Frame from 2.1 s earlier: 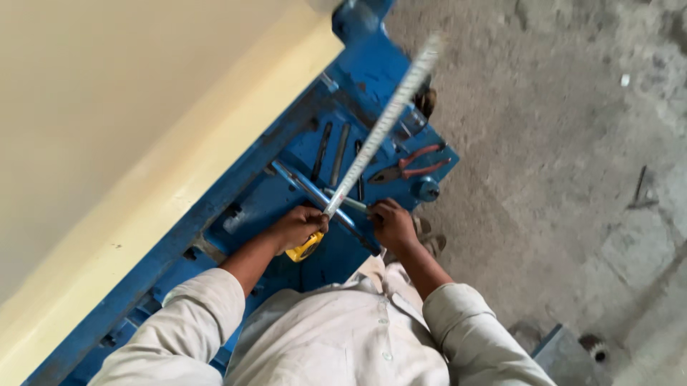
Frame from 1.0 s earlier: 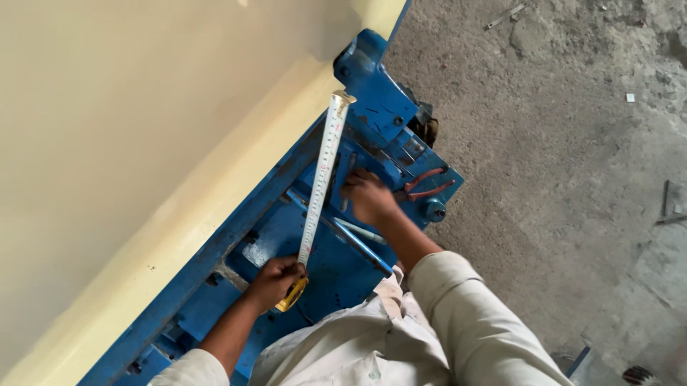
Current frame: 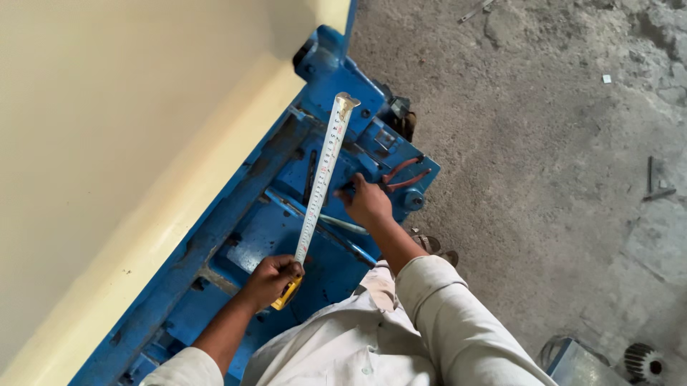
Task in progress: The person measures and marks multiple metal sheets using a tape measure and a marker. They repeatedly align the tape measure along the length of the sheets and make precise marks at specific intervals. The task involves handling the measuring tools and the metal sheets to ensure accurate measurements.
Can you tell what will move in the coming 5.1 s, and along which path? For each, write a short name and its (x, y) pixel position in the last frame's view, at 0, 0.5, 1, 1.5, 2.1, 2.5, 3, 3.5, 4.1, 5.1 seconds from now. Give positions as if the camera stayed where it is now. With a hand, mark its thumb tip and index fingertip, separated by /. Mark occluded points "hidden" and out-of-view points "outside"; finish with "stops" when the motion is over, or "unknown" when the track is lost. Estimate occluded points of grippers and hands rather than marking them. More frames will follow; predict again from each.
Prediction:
yellow tape measure: (287, 289) (294, 286) (345, 282) (497, 291) (507, 291) (504, 289) (500, 284) (501, 280) (506, 286) (509, 286)
black marker: (349, 190) (419, 267) (525, 358) outside outside outside outside outside (584, 355) (580, 353)
galvanized metal sheet: (585, 370) (585, 370) (585, 370) (585, 370) outside outside outside outside stops
left hand: (302, 266)/(309, 268) (317, 261)/(313, 273) (376, 272)/(364, 277) (514, 303)/(498, 284) (533, 300)/(514, 284) (529, 297)/(511, 282) (518, 291)/(502, 275) (519, 289)/(501, 273) (521, 293)/(503, 276) (523, 292)/(505, 277)
right hand: (338, 194)/(353, 185) (425, 258)/(415, 252) (517, 351)/(506, 342) outside outside outside outside outside/(557, 385) (558, 336)/(565, 331) (555, 334)/(562, 330)

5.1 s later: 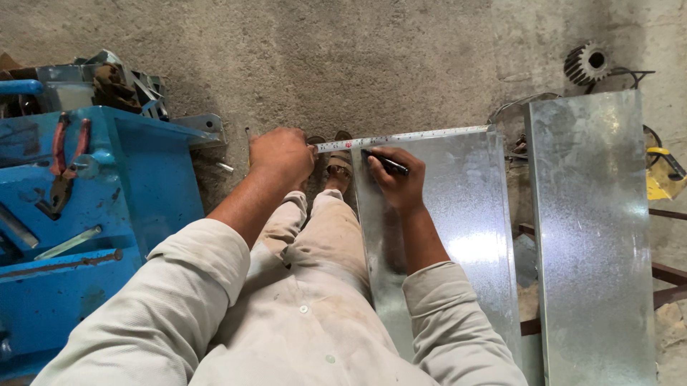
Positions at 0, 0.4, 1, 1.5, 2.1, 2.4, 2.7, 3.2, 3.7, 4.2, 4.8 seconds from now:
yellow tape measure: (304, 155) (304, 155) (299, 172) (323, 191) (300, 183) (297, 182) (289, 187) (250, 216) (243, 221) (293, 166) (304, 147)
black marker: (386, 162) (383, 162) (433, 195) (383, 207) (481, 213) (526, 199) (533, 208) (420, 251) (389, 246) (389, 260) (417, 252)
galvanized metal sheet: (594, 247) (594, 247) (594, 247) (594, 247) (594, 247) (581, 280) (577, 272) (478, 287) (462, 291) (457, 286) (441, 260)
left hand: (315, 150)/(299, 149) (314, 150)/(298, 147) (322, 142)/(318, 143) (346, 166)/(344, 167) (316, 157)/(319, 162) (311, 157)/(313, 163) (303, 161)/(301, 168) (263, 189)/(266, 196) (259, 195)/(260, 200) (308, 162)/(295, 153) (316, 144)/(301, 136)
right hand: (372, 159)/(375, 150) (371, 159)/(372, 150) (441, 191)/(425, 181) (365, 218)/(381, 201) (466, 199)/(481, 199) (503, 206)/(526, 189) (516, 221)/(526, 201) (412, 260)/(411, 245) (386, 264)/(383, 243) (368, 259)/(385, 255) (410, 252)/(409, 240)

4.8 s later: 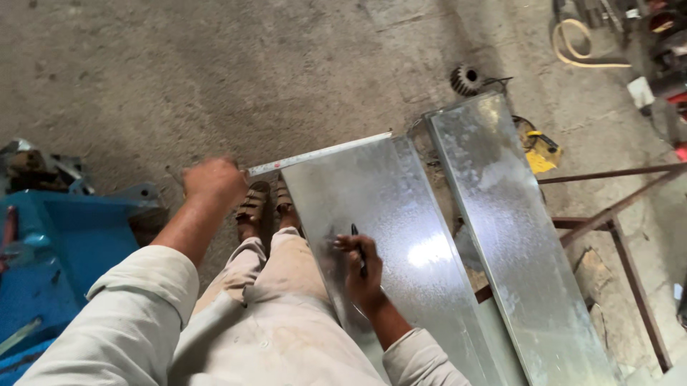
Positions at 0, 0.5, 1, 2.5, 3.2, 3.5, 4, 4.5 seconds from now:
yellow tape measure: (234, 182) (239, 183) (241, 182) (243, 181) (243, 181) (244, 182) (242, 180) (225, 210)
black marker: (359, 250) (349, 182) (317, 170) (321, 176) (328, 174) (356, 171) (316, 231) (318, 229)
galvanized metal sheet: (392, 268) (392, 268) (392, 268) (392, 268) (392, 268) (392, 268) (386, 260) (406, 260)
right hand: (352, 251)/(349, 242) (338, 177)/(337, 170) (305, 170)/(307, 164) (307, 175)/(307, 173) (313, 176)/(316, 178) (348, 169)/(345, 167) (306, 238)/(306, 225) (318, 236)/(311, 225)

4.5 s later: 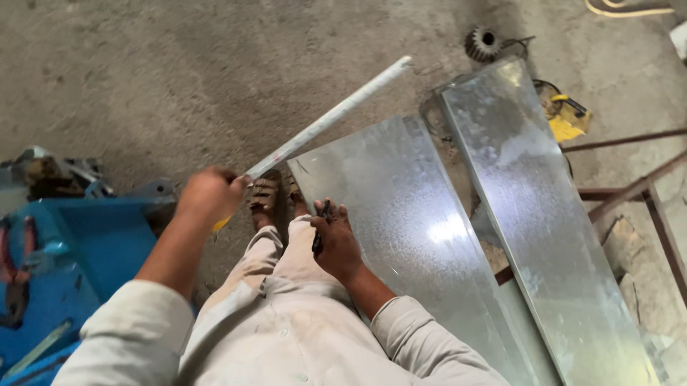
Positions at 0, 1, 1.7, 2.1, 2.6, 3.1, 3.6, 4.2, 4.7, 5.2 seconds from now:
yellow tape measure: (224, 212) (202, 243) (181, 279) (193, 270) (201, 254) (191, 258) (187, 256) (188, 254) (173, 280) (223, 202)
black marker: (321, 227) (358, 225) (459, 187) (493, 166) (467, 181) (488, 165) (476, 178) (401, 242) (344, 263) (329, 258)
galvanized metal sheet: (413, 257) (456, 261) (476, 245) (476, 245) (476, 245) (476, 245) (476, 245) (476, 245) hidden hidden
galvanized metal sheet: (542, 225) (542, 225) (542, 225) (542, 225) (532, 226) (551, 218) (538, 222) (458, 259) (418, 281) (420, 274)
left hand: (247, 179)/(237, 181) (225, 206)/(216, 209) (204, 241)/(192, 252) (218, 232)/(208, 236) (227, 217)/(217, 225) (214, 218)/(204, 227) (207, 217)/(199, 222) (206, 215)/(199, 219) (195, 238)/(191, 238) (238, 190)/(223, 191)
right hand: (322, 234)/(314, 223) (350, 229)/(353, 221) (438, 182)/(455, 180) (463, 169)/(502, 150) (462, 191)/(463, 177) (461, 178)/(487, 153) (472, 187)/(477, 168) (396, 248)/(396, 239) (342, 269)/(337, 262) (319, 264)/(322, 249)

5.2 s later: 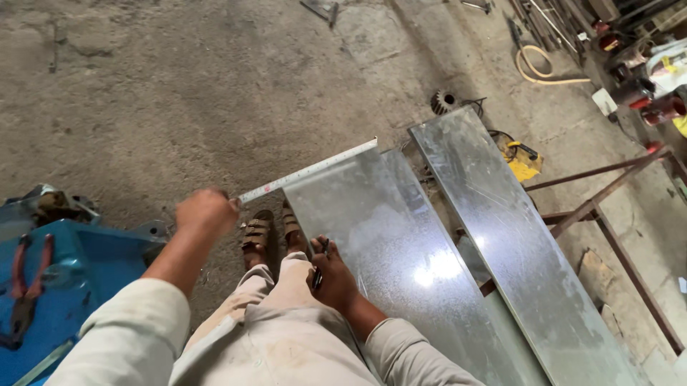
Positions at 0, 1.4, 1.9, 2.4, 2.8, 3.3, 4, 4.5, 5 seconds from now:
yellow tape measure: (223, 213) (240, 192) (241, 195) (244, 196) (244, 195) (244, 193) (243, 192) stops
black marker: (320, 264) (334, 216) (320, 181) (315, 180) (314, 180) (314, 180) (311, 176) (322, 174) (317, 176)
galvanized metal sheet: (403, 273) (378, 251) stops
left hand: (237, 202)/(223, 204) (247, 188)/(234, 185) (248, 192)/(235, 188) (250, 190)/(236, 190) (249, 190)/(236, 190) (250, 189)/(236, 188) (249, 187)/(235, 186) stops
right hand: (311, 269)/(314, 255) (331, 210)/(322, 206) (309, 183)/(308, 177) (304, 181)/(304, 177) (302, 183)/(302, 177) (301, 185)/(301, 181) (302, 180)/(301, 175) (310, 174)/(311, 172) (308, 175)/(308, 171)

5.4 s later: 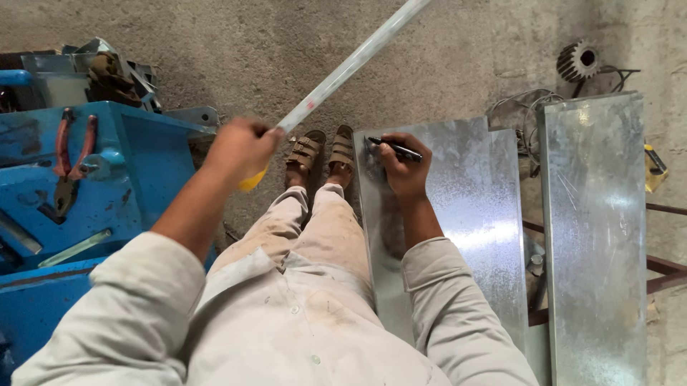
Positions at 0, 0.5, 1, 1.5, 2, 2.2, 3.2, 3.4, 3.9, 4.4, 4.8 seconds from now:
yellow tape measure: (253, 174) (207, 227) (204, 230) (202, 235) (227, 231) (249, 223) (255, 216) (240, 218) (236, 207) (245, 208) (236, 208)
black marker: (395, 148) (379, 208) (404, 230) (425, 229) (498, 214) (557, 203) (540, 214) (609, 200) (574, 201) (546, 199) (551, 213)
galvanized metal sheet: (438, 255) (453, 262) (485, 281) (492, 284) (484, 269) stops
galvanized metal sheet: (598, 244) (598, 244) (598, 244) (598, 244) (598, 244) (598, 244) (598, 244) (598, 244) (674, 271) (649, 283) (677, 321)
left hand: (280, 135)/(272, 143) (228, 191)/(224, 200) (230, 192)/(222, 207) (228, 197)/(219, 213) (254, 198)/(245, 211) (278, 192)/(268, 202) (285, 183)/(275, 189) (270, 188)/(261, 191) (263, 174)/(250, 179) (271, 175)/(261, 181) (259, 175)/(249, 184)
right hand: (384, 143)/(384, 138) (363, 212)/(373, 200) (402, 231)/(400, 216) (414, 231)/(423, 225) (489, 209)/(495, 203) (534, 192)/(554, 187) (527, 210)/(540, 199) (587, 186)/(609, 183) (540, 190)/(573, 189) (526, 209)/(545, 191) (535, 226)/(548, 198)

